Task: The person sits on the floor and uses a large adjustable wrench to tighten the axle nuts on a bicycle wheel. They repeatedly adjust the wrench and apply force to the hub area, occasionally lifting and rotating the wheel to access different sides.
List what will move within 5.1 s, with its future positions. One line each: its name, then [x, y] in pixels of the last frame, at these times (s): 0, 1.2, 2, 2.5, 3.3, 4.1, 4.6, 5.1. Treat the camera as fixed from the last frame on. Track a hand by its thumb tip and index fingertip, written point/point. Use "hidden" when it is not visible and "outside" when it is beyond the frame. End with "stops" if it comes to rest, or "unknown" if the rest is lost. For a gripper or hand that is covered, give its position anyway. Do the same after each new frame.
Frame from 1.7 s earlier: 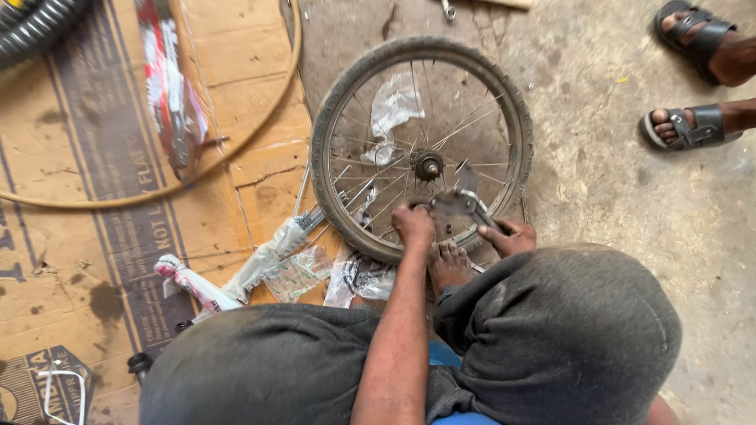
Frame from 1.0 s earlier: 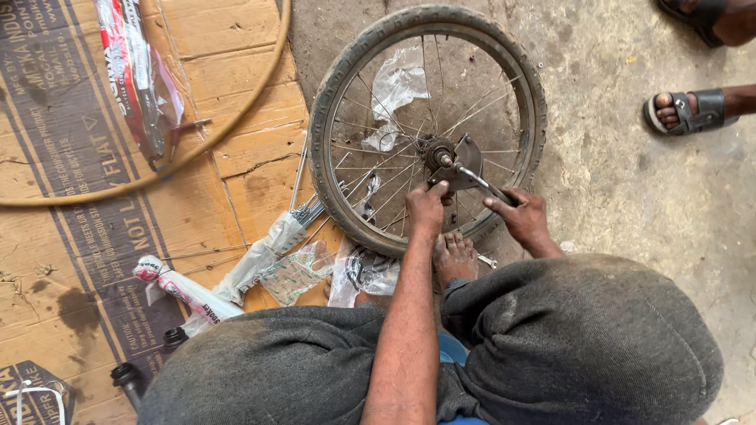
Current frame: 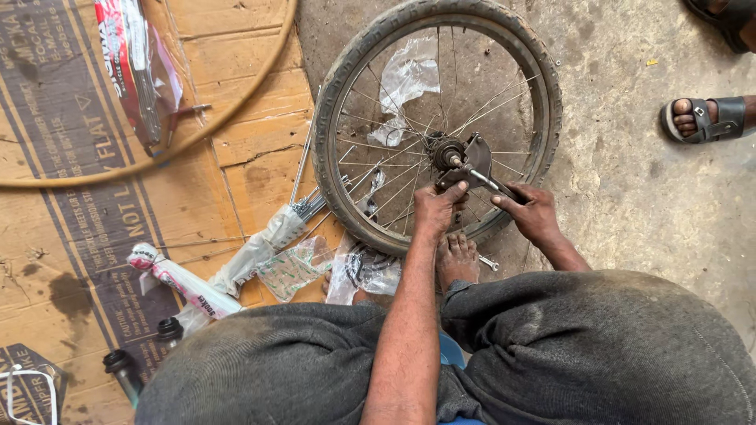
left hand: [464, 186]/[460, 186] [463, 187]/[459, 187] [465, 186]/[461, 187] [466, 183]/[463, 183] [467, 177]/[460, 185] [473, 178]/[467, 179] [474, 182]/[466, 183] [481, 187]/[471, 183]
right hand: [496, 201]/[502, 190] [492, 177]/[505, 149] [533, 148]/[536, 152] [493, 194]/[495, 190] [573, 209]/[565, 174] [514, 182]/[523, 169] [499, 165]/[509, 154] [522, 203]/[521, 186]

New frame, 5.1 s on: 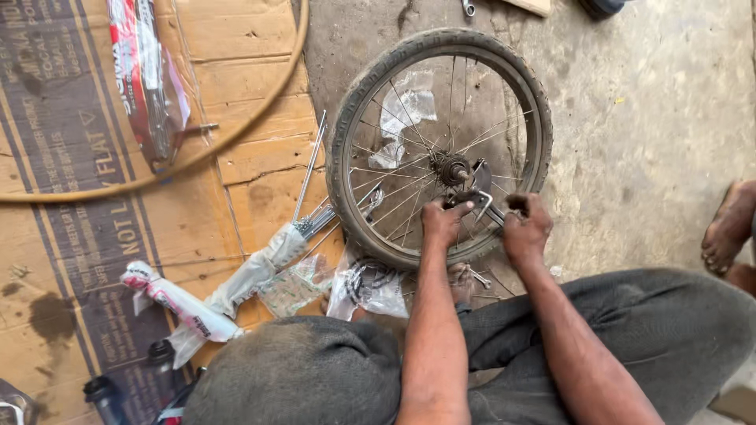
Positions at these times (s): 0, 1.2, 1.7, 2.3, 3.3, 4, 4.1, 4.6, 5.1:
large long-handled adjustable wrench: [491, 210] [497, 187] [493, 193] [489, 192] [486, 197] [489, 197] [489, 196] [493, 192] [490, 188]
left hand: [471, 201]/[461, 198] [462, 191]/[460, 202] [460, 189]/[460, 197] [457, 190]/[460, 196] [463, 187]/[458, 187] [465, 187]/[458, 186] [464, 185]/[456, 180] stops
right hand: [512, 212]/[510, 198] [494, 202]/[505, 189] [486, 204]/[495, 189] [487, 203]/[498, 191] [468, 207]/[476, 206] [502, 214]/[503, 206] [490, 210]/[503, 197] [505, 211]/[501, 193] [495, 181]/[497, 199]

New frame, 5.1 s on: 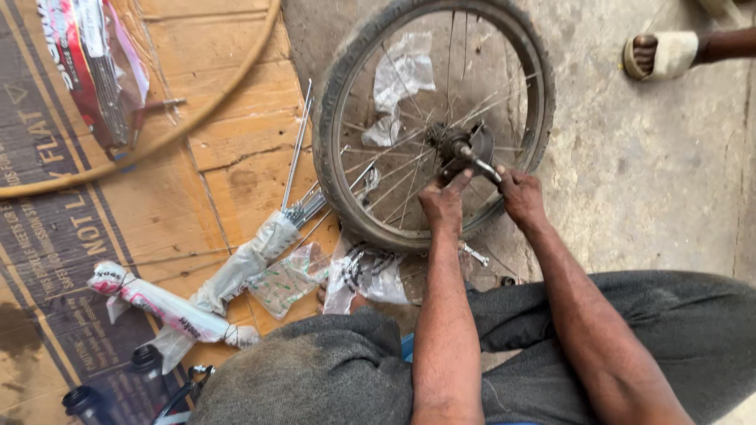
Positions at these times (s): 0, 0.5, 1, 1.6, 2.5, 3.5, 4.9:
large long-handled adjustable wrench: [494, 177] [490, 180] [494, 182] [495, 166] [514, 178] [502, 176] [493, 160]
left hand: [467, 172]/[458, 167] [466, 170]/[458, 183] [468, 172]/[463, 173] [477, 172]/[459, 191] [449, 180]/[445, 187] [430, 179]/[434, 186] [452, 169]/[445, 180]
right hand: [498, 168]/[498, 188] [492, 177]/[489, 191] [499, 177]/[501, 188] [502, 159]/[505, 161] [477, 182]/[488, 163] [453, 187]/[461, 206] [470, 172]/[477, 178]

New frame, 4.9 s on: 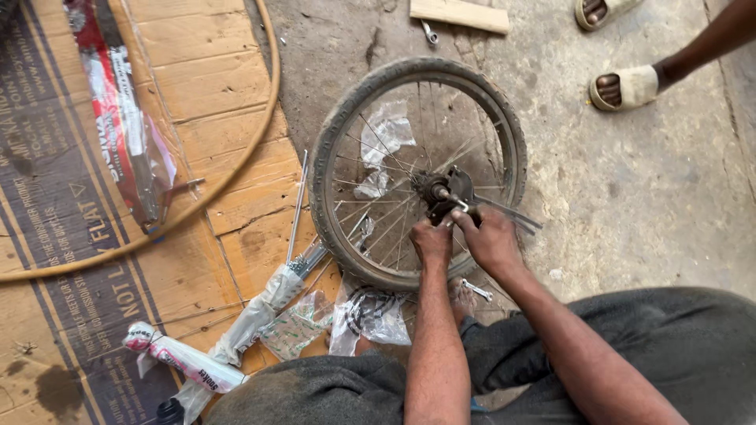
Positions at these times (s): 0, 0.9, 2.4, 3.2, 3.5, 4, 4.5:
small bicycle wheel with dusty tire: [419, 174] [419, 174] [419, 174] [424, 168] [457, 146] [512, 119] [492, 105]
large long-handled adjustable wrench: [482, 202] [492, 202] [473, 187] [460, 169] [461, 175] [490, 177] [463, 170]
left hand: [450, 215]/[447, 226] [457, 215]/[444, 217] [386, 209]/[373, 208] [357, 189]/[342, 195] [436, 104]/[377, 75] [573, 65]/[499, 7] [506, 57]/[450, 15]
right hand: [457, 214]/[468, 219] [472, 211]/[488, 198] [474, 190]/[487, 182] [464, 174]/[467, 172] [458, 174]/[460, 175] [490, 246]/[497, 217] [480, 242]/[473, 234]

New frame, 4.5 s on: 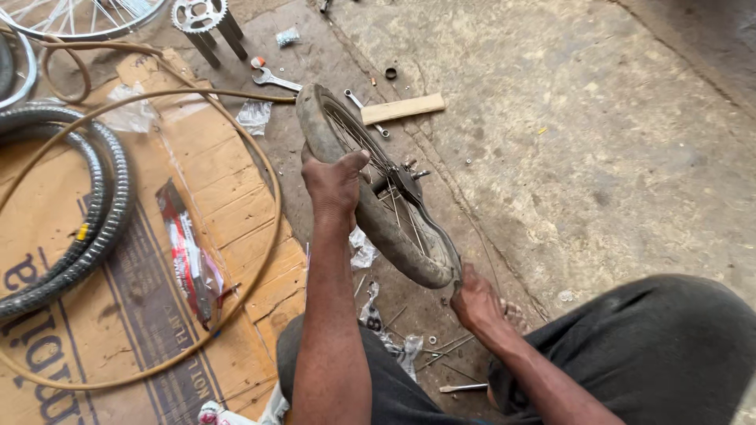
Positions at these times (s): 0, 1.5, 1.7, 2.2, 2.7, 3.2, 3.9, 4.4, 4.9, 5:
small bicycle wheel with dusty tire: [378, 187] [371, 211] [353, 196] [346, 179] [339, 174] [332, 167] [325, 218] [323, 217] [316, 208] [315, 206]
large long-handled adjustable wrench: [433, 227] [417, 248] [414, 240] [406, 231] [395, 228] [392, 222] [385, 245] [381, 255] [383, 249] [379, 244]
left hand: [364, 156]/[327, 142] [370, 195]/[335, 199] [344, 175]/[322, 172] [346, 155]/[330, 154] [320, 143]/[314, 146] [319, 139]/[313, 147] [346, 234]/[296, 234] [317, 204]/[243, 184] [299, 206]/[236, 181] [299, 204]/[236, 180]
right hand: [468, 288]/[464, 281] [446, 313]/[453, 283] [446, 290]/[446, 273] [430, 272]/[436, 266] [420, 269]/[424, 266] [417, 266]/[420, 264] [425, 288]/[427, 280] [399, 286]/[409, 283] [412, 289]/[413, 283] [407, 284]/[412, 277]

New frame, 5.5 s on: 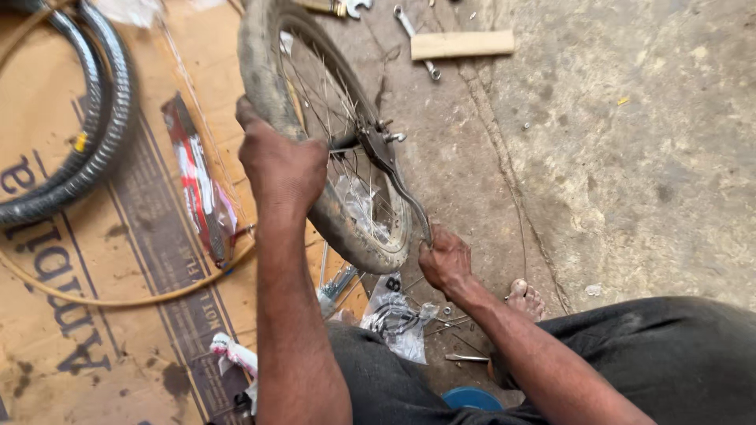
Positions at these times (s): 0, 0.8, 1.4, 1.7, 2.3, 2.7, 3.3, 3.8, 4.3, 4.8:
small bicycle wheel with dusty tire: [325, 136] [339, 122] [372, 188] [343, 161] [347, 135] [366, 161] [427, 184] [442, 226] [426, 203] [431, 195]
large long-handled adjustable wrench: [405, 194] [412, 178] [420, 219] [451, 239] [431, 229] [456, 182] [683, 88] [501, 161] [457, 236] [578, 180]
left hand: [313, 133]/[241, 99] [354, 106]/[278, 49] [351, 183]/[272, 126] [297, 162]/[232, 108] [292, 158]/[236, 109] [314, 148]/[263, 96] [370, 215]/[340, 213] [376, 207]/[378, 201] [436, 264]/[430, 263] [501, 256]/[482, 251]
right hand: [426, 242]/[430, 236] [415, 213]/[415, 213] [417, 273]/[420, 272] [470, 259]/[469, 255] [434, 266]/[440, 265] [446, 229]/[452, 227] [635, 137]/[642, 135] [504, 191]/[518, 199] [472, 256]/[478, 261] [568, 204]/[586, 203]

